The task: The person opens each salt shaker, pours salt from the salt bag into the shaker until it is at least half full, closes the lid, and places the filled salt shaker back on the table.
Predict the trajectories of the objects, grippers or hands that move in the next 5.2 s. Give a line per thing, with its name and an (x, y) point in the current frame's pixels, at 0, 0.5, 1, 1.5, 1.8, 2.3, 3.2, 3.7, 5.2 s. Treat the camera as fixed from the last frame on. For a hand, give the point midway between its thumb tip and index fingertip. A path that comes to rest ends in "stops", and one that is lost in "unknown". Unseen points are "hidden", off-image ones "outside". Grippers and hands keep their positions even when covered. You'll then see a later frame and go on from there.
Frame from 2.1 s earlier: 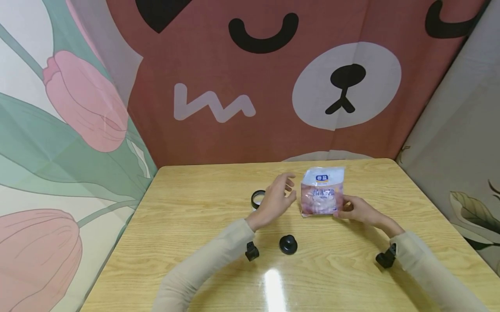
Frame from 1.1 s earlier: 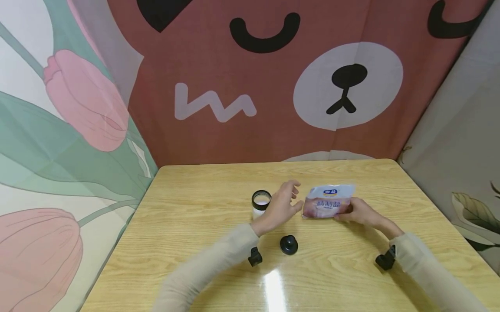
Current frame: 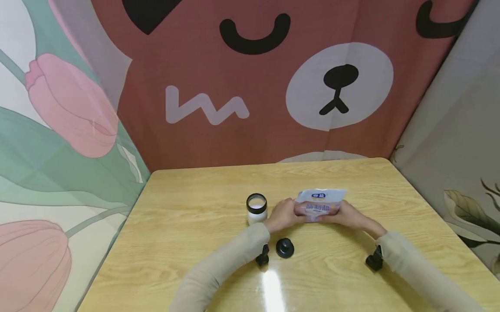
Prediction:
left hand: (308, 216) (307, 215) (310, 213) (305, 217) (304, 217) (304, 216) (297, 202) (296, 197) (294, 187)
right hand: (320, 212) (322, 214) (322, 212) (319, 209) (319, 208) (328, 215) (330, 211) (332, 211) (338, 210)

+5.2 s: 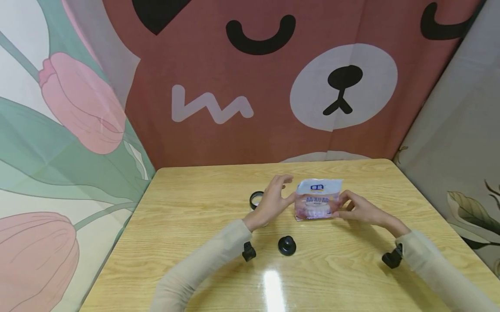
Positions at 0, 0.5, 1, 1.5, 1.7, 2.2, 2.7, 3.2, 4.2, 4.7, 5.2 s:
pink and white salt bag: (317, 200) (316, 199) (316, 199) (316, 199) (316, 198) (315, 198) (314, 193) (310, 191) stops
glass salt shaker jar with black rim: (256, 203) (256, 203) (256, 203) (256, 203) (256, 203) (256, 203) (256, 203) (259, 211) (262, 208) stops
left hand: (297, 185) (295, 184) (289, 183) (282, 183) (279, 183) (270, 183) (267, 188) (266, 199) (270, 200) stops
right hand: (341, 209) (346, 206) (348, 203) (344, 203) (342, 205) (336, 208) (332, 209) (327, 211) (316, 216) (308, 225) (294, 238)

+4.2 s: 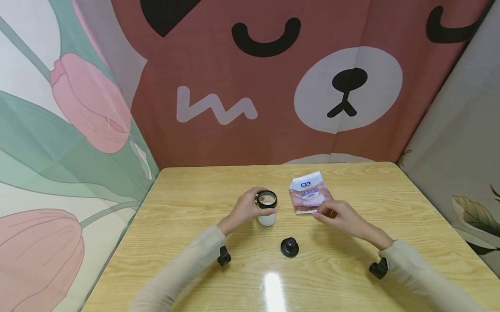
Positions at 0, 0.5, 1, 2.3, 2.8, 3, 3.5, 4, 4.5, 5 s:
black salt shaker lid: (290, 247) (290, 247) (290, 247) (290, 239) (288, 233) (287, 231) (285, 225) (283, 220) (283, 216) (282, 208)
right hand: (319, 218) (311, 227) (297, 239) (292, 235) (291, 229) (291, 228) (290, 222) (289, 218) (289, 213) (288, 206)

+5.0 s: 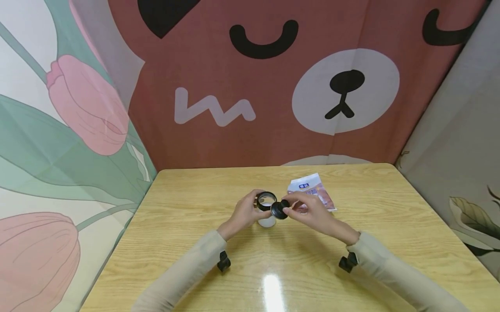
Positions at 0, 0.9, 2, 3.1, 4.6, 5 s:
black salt shaker lid: (280, 210) (275, 194) (267, 197) stops
right hand: (286, 207) (282, 193) (272, 193) stops

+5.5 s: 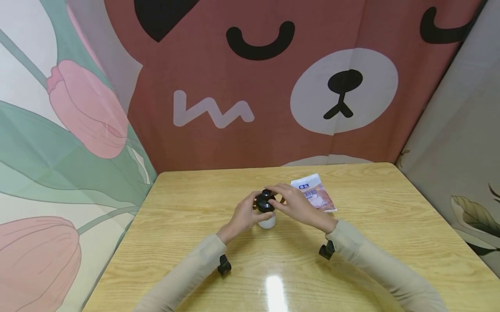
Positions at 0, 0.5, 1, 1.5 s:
right hand: (269, 195) (276, 196) (286, 197) (291, 197)

